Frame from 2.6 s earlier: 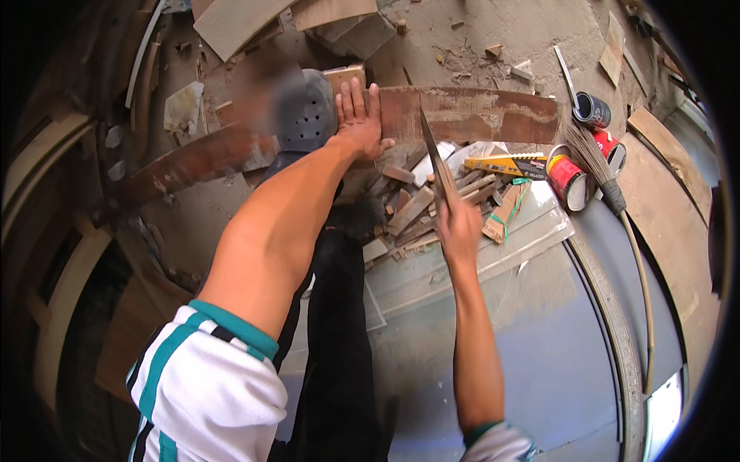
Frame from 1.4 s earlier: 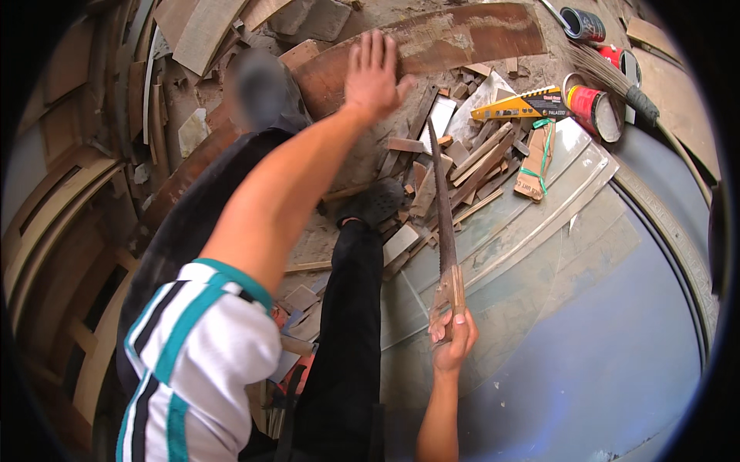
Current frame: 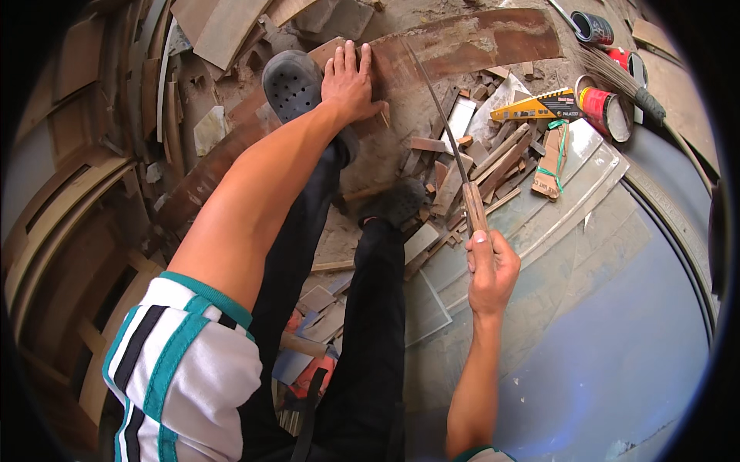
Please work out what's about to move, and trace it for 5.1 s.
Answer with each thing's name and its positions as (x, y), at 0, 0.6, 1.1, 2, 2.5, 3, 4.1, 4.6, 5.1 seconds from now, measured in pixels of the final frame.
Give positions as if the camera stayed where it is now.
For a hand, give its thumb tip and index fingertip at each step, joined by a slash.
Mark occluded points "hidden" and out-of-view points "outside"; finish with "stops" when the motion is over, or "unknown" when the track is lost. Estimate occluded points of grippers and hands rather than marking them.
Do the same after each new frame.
hand saw with wooden handle: (458, 162) (458, 168) (466, 160) (442, 127) (450, 134) (428, 89) (431, 103) (448, 137) (452, 158)
left hand: (382, 100)/(365, 44) (394, 101)/(367, 46) (408, 92)/(352, 43) (402, 97)/(347, 49) unknown
right hand: (481, 231)/(472, 252) (481, 233)/(477, 257) (481, 227)/(486, 260) (463, 175)/(461, 201) (465, 192)/(464, 215) (445, 135)/(442, 160) (448, 149)/(445, 169) (470, 189)/(464, 208) (472, 222)/(474, 242)

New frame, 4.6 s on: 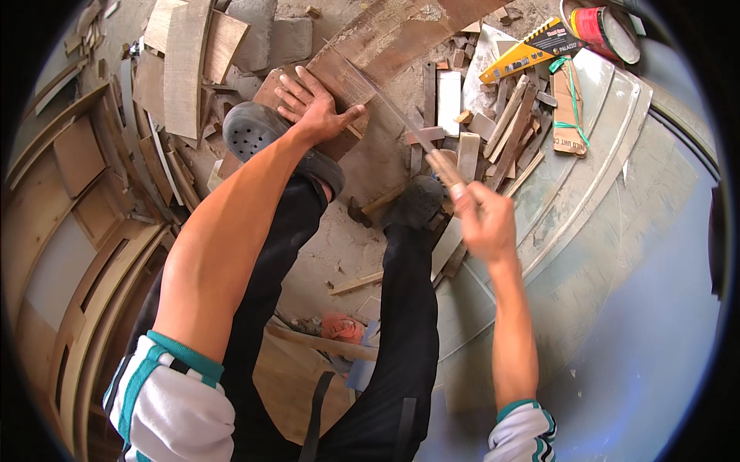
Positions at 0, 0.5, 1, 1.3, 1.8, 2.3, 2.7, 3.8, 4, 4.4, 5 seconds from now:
hand saw with wooden handle: (416, 133) (433, 154) (377, 86) (402, 127) (364, 81) (364, 75) (358, 76) (381, 72) (378, 68) (387, 47) (386, 46)
long reddish-brown wooden plank: (282, 115) (282, 115) (282, 115) (282, 115) (282, 115) (282, 115) (282, 115) (281, 161) (284, 161) (284, 155) (278, 157)
right hand: (458, 187)/(463, 209) (475, 224)/(484, 244) (415, 139)/(429, 161) (439, 189)/(447, 210) (395, 133)/(410, 155) (401, 120)/(414, 138) (383, 112)/(399, 139) (417, 78)/(426, 107) (422, 79)/(430, 108) (434, 52)/(445, 83) (425, 50)/(438, 79)

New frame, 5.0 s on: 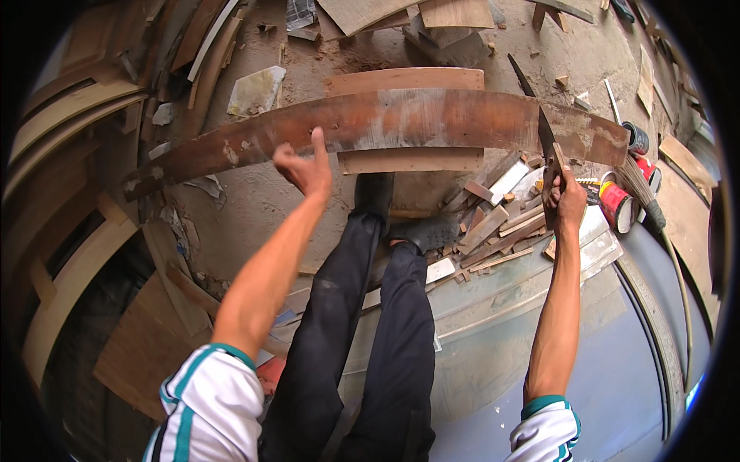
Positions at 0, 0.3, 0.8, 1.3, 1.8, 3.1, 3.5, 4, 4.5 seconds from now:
hand saw with wooden handle: (547, 139) (543, 129) (549, 135) (536, 119) (488, 129) (497, 122) (488, 136) (483, 127) (485, 113)
long reddish-brown wooden plank: (384, 119) (378, 117) (338, 116) stops
small wooden stool with flat top: (408, 80) (408, 80) (411, 75) (399, 109) (355, 155) (357, 72) (357, 76) (364, 73) (364, 73)
left hand: (320, 131)/(293, 145) (327, 130)/(338, 152) (315, 158)/(353, 149) (331, 145)/(336, 144) (284, 151)/(299, 155) (287, 161)/(314, 164) (295, 157)/(304, 166) (442, 149)/(426, 86) (426, 122)/(421, 78)
right hand: (567, 164)/(557, 181) (568, 160)/(559, 178) (573, 168)/(564, 182) (558, 163)/(546, 178) (508, 175)/(493, 192) (511, 165)/(496, 188) (498, 172)/(482, 193) (490, 165)/(479, 185) (493, 143)/(482, 163)

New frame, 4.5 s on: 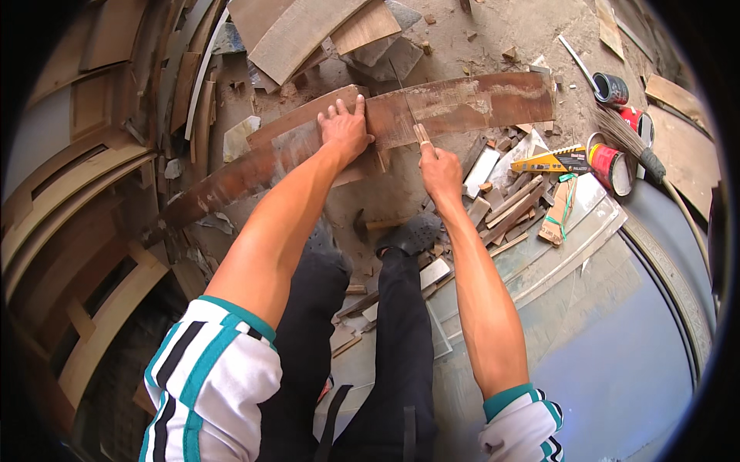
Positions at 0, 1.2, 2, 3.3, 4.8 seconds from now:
hand saw with wooden handle: (413, 115) (421, 136) (419, 153) (427, 159) (412, 122)
left hand: (372, 138)/(360, 100) (376, 140)/(370, 118) (372, 143)/(365, 125) (371, 138)/(366, 121) (367, 132)/(369, 109)
right hand: (424, 142)/(426, 163) (438, 173)/(442, 203) (444, 198)/(443, 220) (449, 184)/(440, 224) (427, 140)/(420, 167)

